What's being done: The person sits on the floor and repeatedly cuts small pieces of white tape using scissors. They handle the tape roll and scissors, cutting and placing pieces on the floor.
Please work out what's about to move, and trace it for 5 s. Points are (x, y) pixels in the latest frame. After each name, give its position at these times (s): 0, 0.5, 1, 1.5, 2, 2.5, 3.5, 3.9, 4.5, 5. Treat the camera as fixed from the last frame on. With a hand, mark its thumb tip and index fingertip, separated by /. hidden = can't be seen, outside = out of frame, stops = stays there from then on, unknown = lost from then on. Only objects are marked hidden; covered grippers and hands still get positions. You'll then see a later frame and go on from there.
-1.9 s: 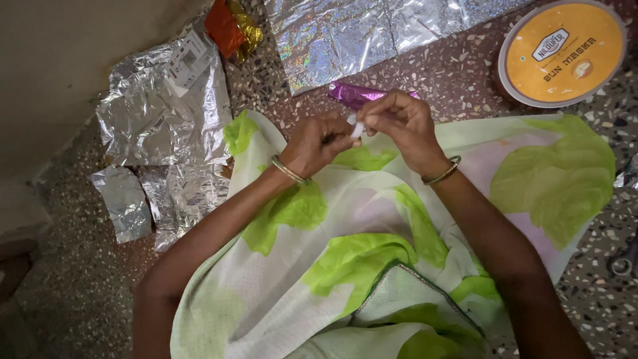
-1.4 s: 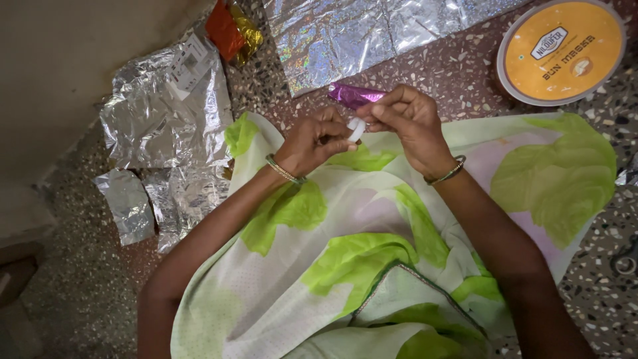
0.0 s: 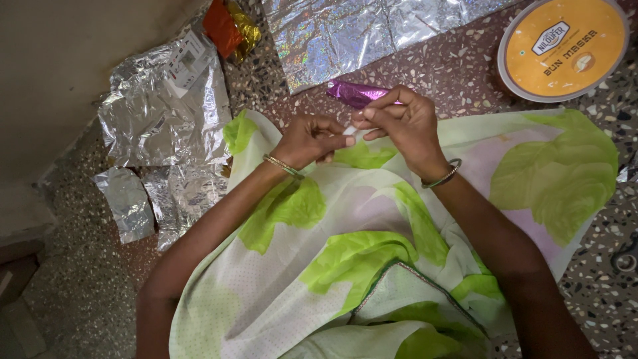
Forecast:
small white tape roll: (351, 131) (354, 144) (344, 144) (349, 133) (345, 139) (343, 137) (325, 126) (333, 128) (347, 131) (365, 147)
small grey-handled scissors: (629, 252) (629, 252) (629, 252) (629, 252) (629, 252) (629, 252) (629, 252) outside outside outside
left hand: (349, 143)/(345, 142) (353, 129)/(354, 117) (355, 133)/(355, 128) (351, 140)/(357, 132) (351, 147)/(363, 136) (357, 147)/(355, 140) (345, 142)/(351, 122) (342, 159)/(342, 108) (366, 190)/(370, 141) (376, 229)/(398, 163)
right hand: (372, 110)/(373, 108) (367, 115)/(367, 111) (372, 112)/(372, 111) (376, 111)/(374, 111) (367, 121)/(366, 117) (368, 125)/(371, 120) (342, 152)/(343, 154) (470, 168)/(473, 160) outside outside

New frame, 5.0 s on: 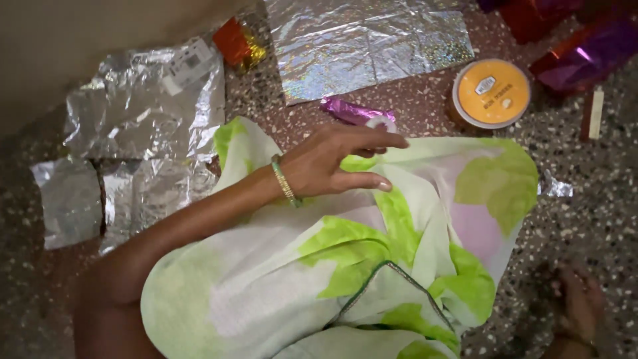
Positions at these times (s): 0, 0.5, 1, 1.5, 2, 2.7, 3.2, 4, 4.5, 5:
small white tape roll: (381, 127) (387, 141) (387, 154) (386, 166) (369, 182) (364, 193) (372, 191) (378, 147) stops
small grey-handled scissors: (560, 282) (464, 246) (420, 230) (423, 228) (424, 231) (424, 232) (431, 233) (462, 213) (415, 174) (415, 174)
left hand: (385, 190)/(401, 143) (382, 214)/(409, 162) (374, 216)/(405, 172) (372, 220)/(401, 191) (369, 220)/(390, 198) (368, 219)/(384, 207) (373, 214)/(386, 201) (385, 219)/(392, 170) (384, 221)/(392, 172) (384, 214)/(385, 171)
right hand: (562, 260)/(565, 261) (489, 301)/(446, 259) (442, 285)/(406, 248) (437, 287)/(407, 244) (426, 287)/(409, 246) (439, 290)/(412, 256) (434, 292)/(421, 259) (465, 238)/(479, 219) (415, 200)/(384, 201) (401, 209)/(396, 204)

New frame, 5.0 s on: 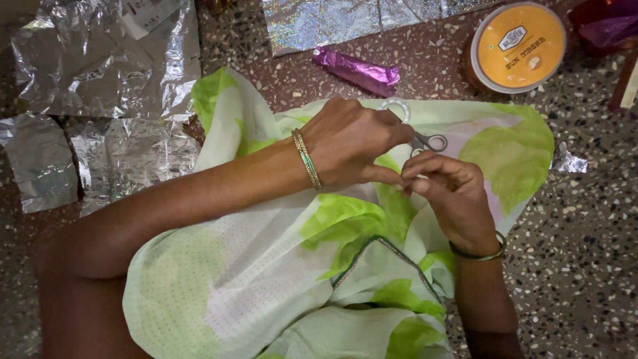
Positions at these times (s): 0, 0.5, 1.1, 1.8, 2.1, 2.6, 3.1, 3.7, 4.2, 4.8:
small white tape roll: (395, 112) (386, 116) (377, 106) (385, 108) (375, 109) (383, 108) (377, 105) (351, 118) (388, 93) (384, 91)
left hand: (398, 190)/(401, 141) (393, 183)/(396, 140) (388, 163)/(393, 129) (393, 152)/(385, 137) (383, 145)/(387, 127) (393, 148)/(389, 134) (385, 145)/(386, 127) (380, 127)/(391, 111) (379, 110)/(408, 85) (382, 97)/(400, 83)
right hand: (415, 183)/(409, 177) (408, 193)/(409, 172) (419, 178)/(423, 171) (539, 21)/(537, 9) (536, 24)/(516, 30) (505, 31)/(504, 38) (502, 38)/(517, 34) (529, 34)/(534, 31) (467, 44)/(467, 40) (402, 108)/(415, 72)

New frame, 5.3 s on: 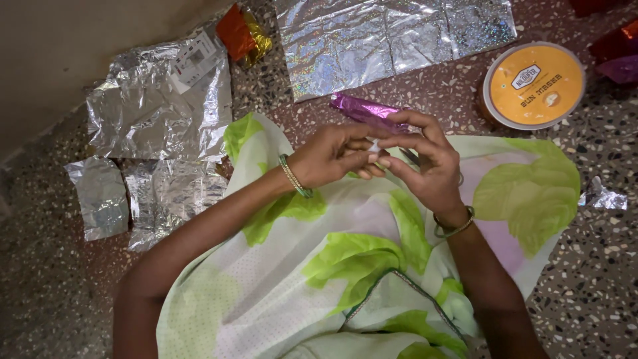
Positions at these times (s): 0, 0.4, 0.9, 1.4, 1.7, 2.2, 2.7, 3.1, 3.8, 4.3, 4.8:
small white tape roll: (374, 148) (374, 146) (376, 150) (375, 150) (381, 147) (379, 151) (374, 158) (368, 161) (364, 162) (369, 151) (376, 137)
left hand: (374, 155)/(393, 135) (373, 154)/(390, 129) (373, 153)/(377, 142) (375, 155)/(380, 155) (374, 153)/(381, 141) (376, 156)/(376, 140) (365, 160)/(367, 145) (371, 178)/(363, 148) (374, 170)/(370, 141) (373, 171)/(374, 127) (388, 170)/(379, 91)
right hand: (384, 161)/(384, 142) (383, 161)/(384, 144) (382, 163)/(386, 151) (384, 166)/(388, 148) (387, 163)/(389, 153) (399, 156)/(400, 148) (411, 150)/(408, 147) (400, 161)/(400, 156) (373, 182)/(374, 183) (364, 191)/(359, 188) (438, 178)/(438, 167)

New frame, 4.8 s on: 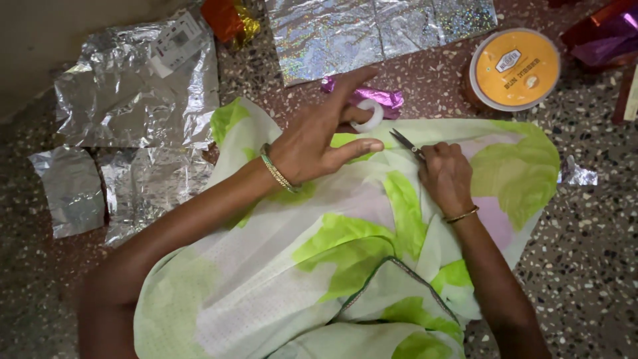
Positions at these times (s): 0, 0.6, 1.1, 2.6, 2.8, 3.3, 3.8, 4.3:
small white tape roll: (366, 116) (368, 115) (373, 135) (369, 146) (371, 136) (380, 125) (378, 121) (368, 119)
small grey-handled scissors: (415, 150) (427, 146) (445, 207) (461, 206) (464, 214) (483, 213) stops
left hand: (379, 148)/(368, 68) (373, 156)/(380, 92) (375, 173)/(394, 120) (372, 197)/(392, 135) (378, 191)/(395, 127) (383, 188)/(399, 131) (381, 178)/(396, 127) (387, 165)/(388, 106)
right hand: (424, 163)/(424, 152) (437, 167)/(440, 145) (456, 259)/(430, 220) (475, 228)/(479, 206) (482, 234)/(486, 214) (396, 181)/(380, 171) (391, 179)/(389, 169) (395, 189)/(398, 178)

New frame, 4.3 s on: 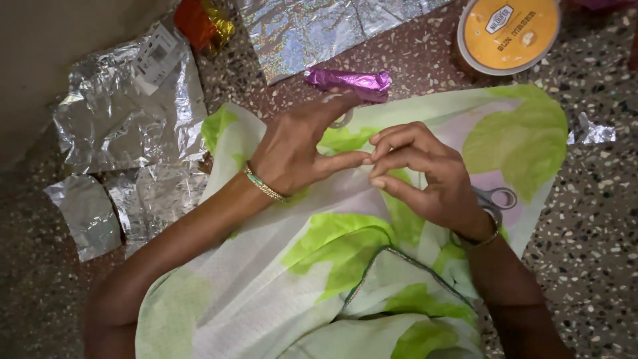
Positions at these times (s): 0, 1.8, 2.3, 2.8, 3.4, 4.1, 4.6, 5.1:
small white tape roll: (338, 113) (348, 111) (347, 111) (343, 111) (357, 124) (352, 133) (355, 138) (359, 141)
left hand: (364, 159)/(358, 97) (355, 127)/(357, 96) (354, 127)/(356, 96) (350, 126)/(354, 96) (355, 136)/(363, 106) (355, 155)/(365, 114) (352, 163)/(368, 112) (356, 165)/(374, 122)

